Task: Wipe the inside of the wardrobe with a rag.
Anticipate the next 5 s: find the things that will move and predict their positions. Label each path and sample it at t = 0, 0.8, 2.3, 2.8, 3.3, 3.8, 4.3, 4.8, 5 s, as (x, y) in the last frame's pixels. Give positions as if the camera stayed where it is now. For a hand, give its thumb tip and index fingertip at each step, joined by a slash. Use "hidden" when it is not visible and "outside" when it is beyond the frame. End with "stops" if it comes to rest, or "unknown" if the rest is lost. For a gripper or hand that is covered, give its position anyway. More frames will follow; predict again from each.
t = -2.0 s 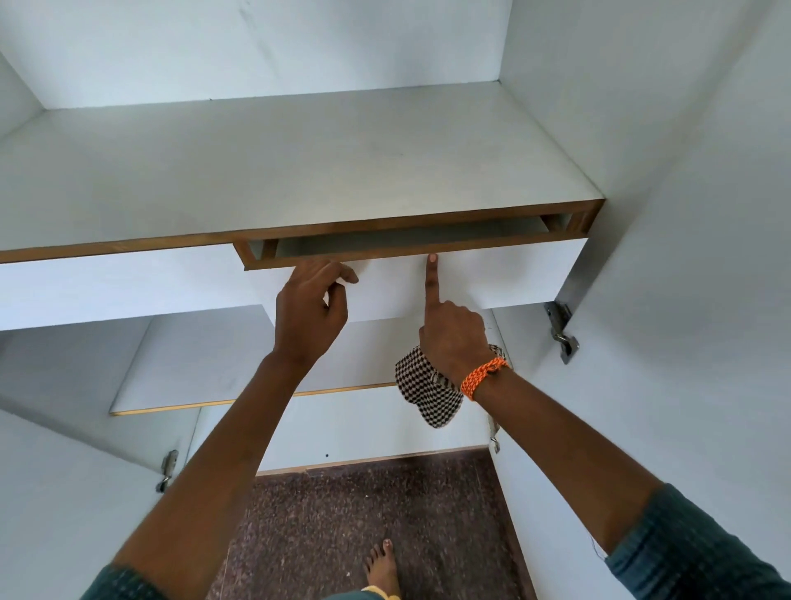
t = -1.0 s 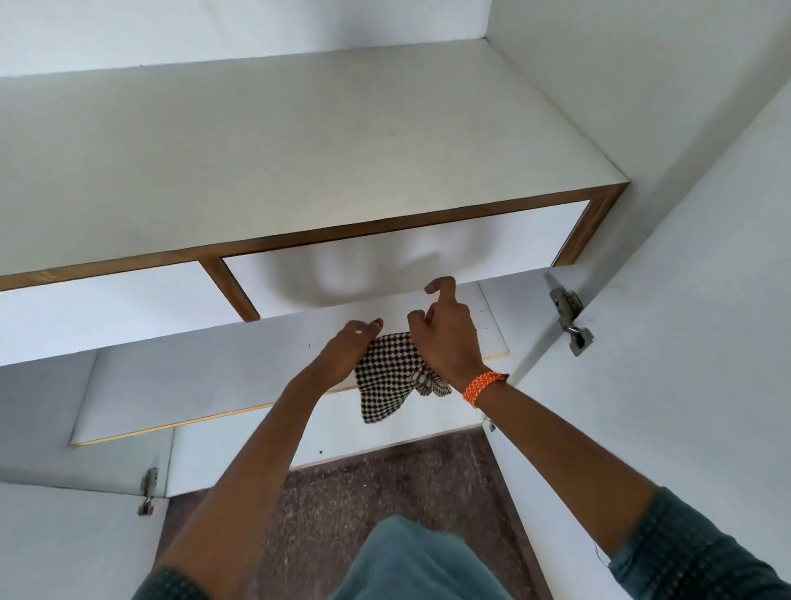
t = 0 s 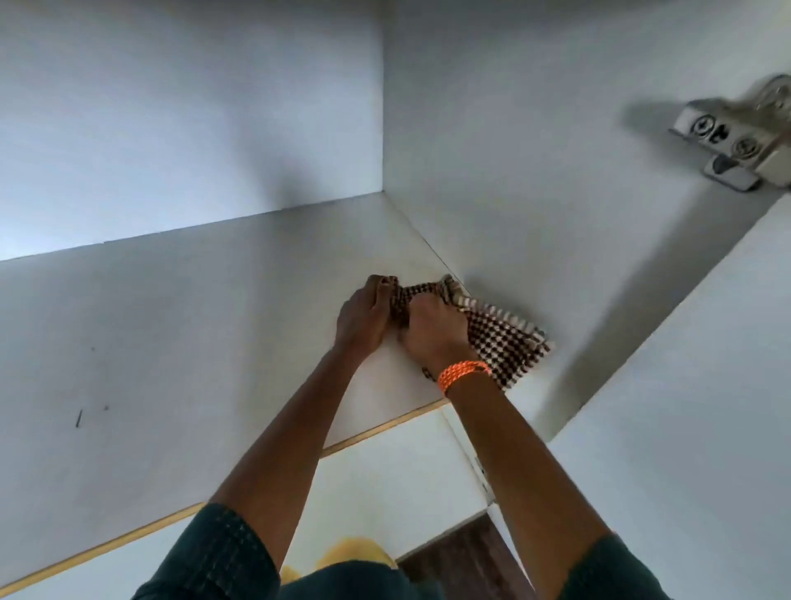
black-and-white checkered rag: (476, 328) (430, 334) (449, 302) (399, 229) (316, 233) (238, 248) (261, 247) (203, 256) (176, 260)
left hand: (388, 283)/(390, 287) (381, 289)/(369, 265) (309, 264)/(297, 232) (298, 251)/(288, 222) (248, 221)/(238, 198) (199, 211)/(166, 191) outside outside outside
right hand: (405, 313)/(414, 310) (412, 386)/(428, 386) (399, 282)/(402, 255) (361, 220)/(370, 210) (290, 225)/(287, 210) (204, 255)/(197, 228) (205, 238)/(241, 221) (158, 249)/(188, 230) (135, 255)/(171, 235)

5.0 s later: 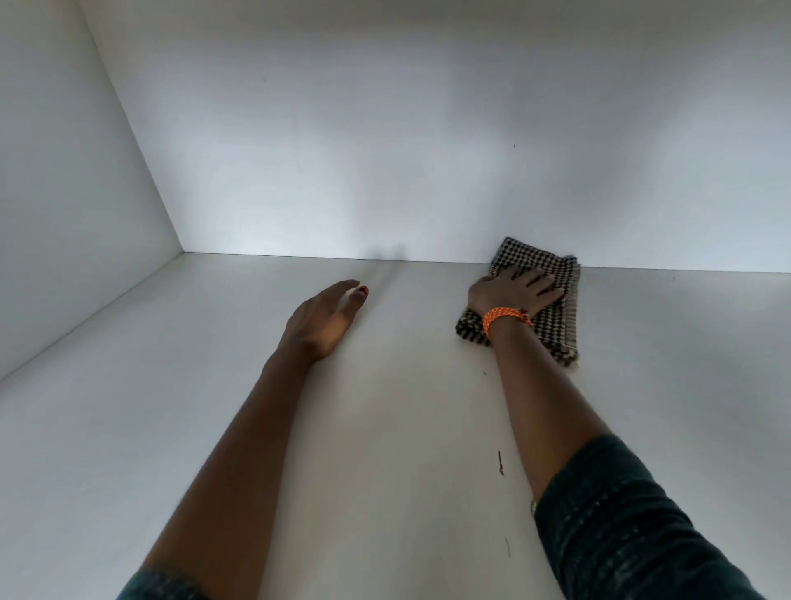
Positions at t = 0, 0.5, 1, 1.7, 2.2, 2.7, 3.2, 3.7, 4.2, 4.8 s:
black-and-white checkered rag: (525, 299) (469, 293) (285, 287) (222, 274) (225, 305) (126, 388) (49, 550) (240, 383) (269, 341) (326, 295)
left hand: (359, 285)/(359, 278) (328, 280)/(331, 268) (130, 300)/(139, 291) (138, 294)/(141, 289) (35, 293)/(74, 281) outside outside outside/(38, 388) (77, 359)/(121, 348) (205, 317)/(223, 314)
right hand: (493, 283)/(525, 272) (430, 281)/(461, 265) (234, 284)/(273, 262) (164, 283)/(171, 265) (164, 306)/(176, 283) (42, 406)/(44, 368) outside (153, 416)/(139, 382) (205, 347)/(199, 323) (286, 287)/(303, 265)

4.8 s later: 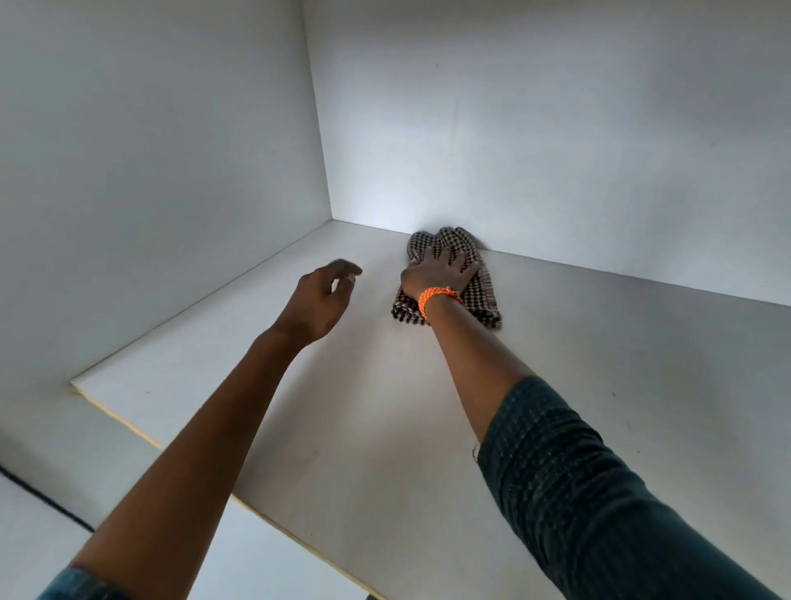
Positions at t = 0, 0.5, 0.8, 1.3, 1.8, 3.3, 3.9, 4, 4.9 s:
black-and-white checkered rag: (447, 278) (712, 359) (509, 344) outside outside outside outside outside outside
left hand: (348, 277)/(362, 277) (433, 322)/(451, 307) (443, 299)/(461, 281) (581, 359)/(607, 340) (661, 382)/(706, 384) (696, 482)/(748, 471) outside outside (725, 507)/outside
right hand: (414, 264)/(431, 246) (652, 325)/(686, 311) (460, 314)/(478, 291) outside outside (783, 526)/(755, 455) outside outside outside/(722, 528)

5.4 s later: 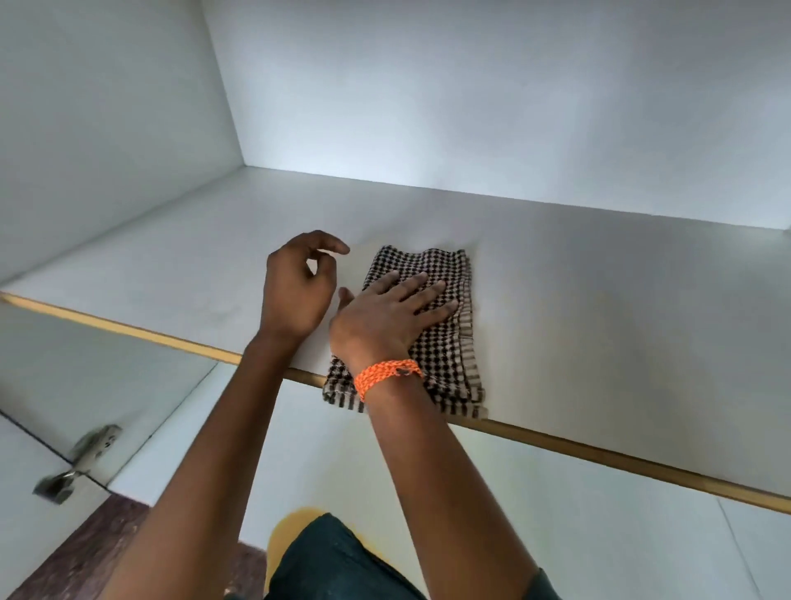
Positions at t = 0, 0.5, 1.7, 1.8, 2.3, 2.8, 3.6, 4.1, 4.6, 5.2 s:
black-and-white checkered rag: (414, 329) (279, 269) (369, 372) (441, 402) (722, 584) (665, 590) (710, 586) outside outside (679, 487)
left hand: (323, 258)/(350, 251) (142, 257)/(149, 238) (377, 442)/(383, 423) (419, 452)/(427, 436) (515, 523)/(518, 486) (538, 515)/(545, 485) (561, 540)/(572, 488) (556, 547)/(571, 491) (574, 538)/(588, 484) (543, 478)/(555, 439)
right hand: (354, 287)/(408, 262) (206, 254)/(253, 233) (360, 385)/(296, 357) (446, 413)/(375, 376) outside/(688, 555) (606, 543)/(640, 526) (670, 546)/(688, 525) (673, 587)/(695, 565) (659, 572)/(675, 547) (640, 457)/(654, 441)

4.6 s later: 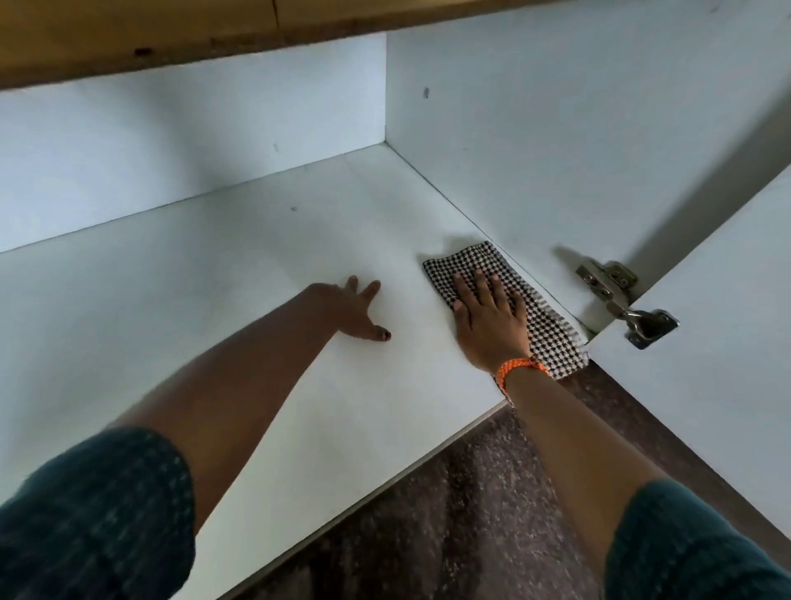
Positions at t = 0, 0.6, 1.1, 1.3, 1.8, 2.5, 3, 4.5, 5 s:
black-and-white checkered rag: (503, 312) (442, 225) (419, 200) (439, 232) (405, 182) (385, 186) (342, 195) (216, 241) (77, 266)
left hand: (388, 332)/(375, 274) (333, 302)/(325, 256) (328, 278)/(326, 232) (328, 279)/(326, 232) (330, 279)/(325, 235) (330, 277)/(308, 246) (195, 287)/(167, 266) outside outside
right hand: (460, 301)/(461, 272) (404, 221)/(408, 199) (379, 202)/(385, 184) (404, 230)/(406, 206) (380, 183)/(393, 165) (356, 188)/(359, 171) (313, 200)/(318, 181) (162, 251)/(194, 225) (26, 288)/(74, 251)

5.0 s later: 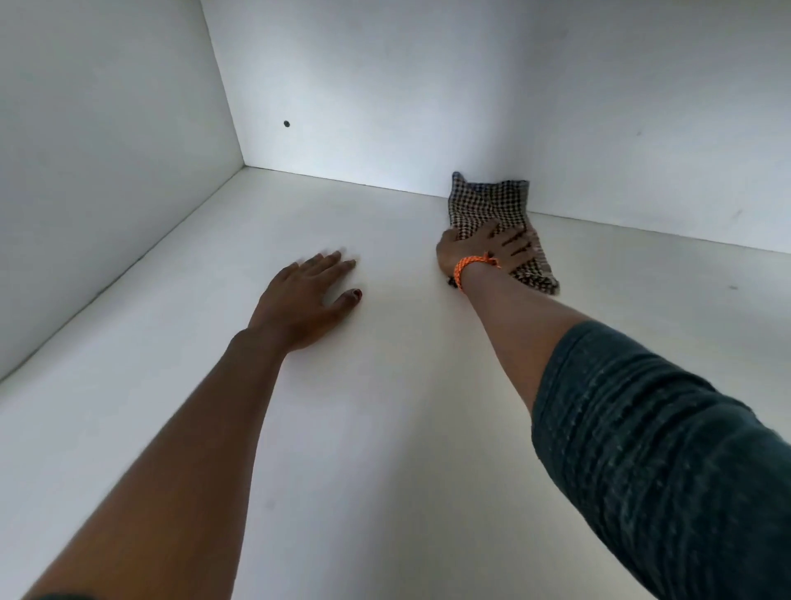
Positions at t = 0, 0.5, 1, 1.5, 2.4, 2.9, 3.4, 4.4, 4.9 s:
black-and-white checkered rag: (497, 235) (435, 223) (275, 212) (253, 199) (163, 316) (122, 390) (55, 516) (356, 240) (660, 282)
left hand: (354, 286)/(353, 249) (345, 288)/(345, 251) (255, 279)/(234, 238) (252, 270)/(208, 221) (73, 286)/(69, 238) outside outside (273, 288)/(281, 251) (538, 333)/(534, 295)
right hand: (456, 233)/(498, 222) (405, 226)/(426, 211) (264, 224)/(260, 204) (224, 208)/(226, 188) (78, 366)/(58, 328) (4, 484)/outside outside (325, 249)/(322, 225) (632, 281)/(636, 258)

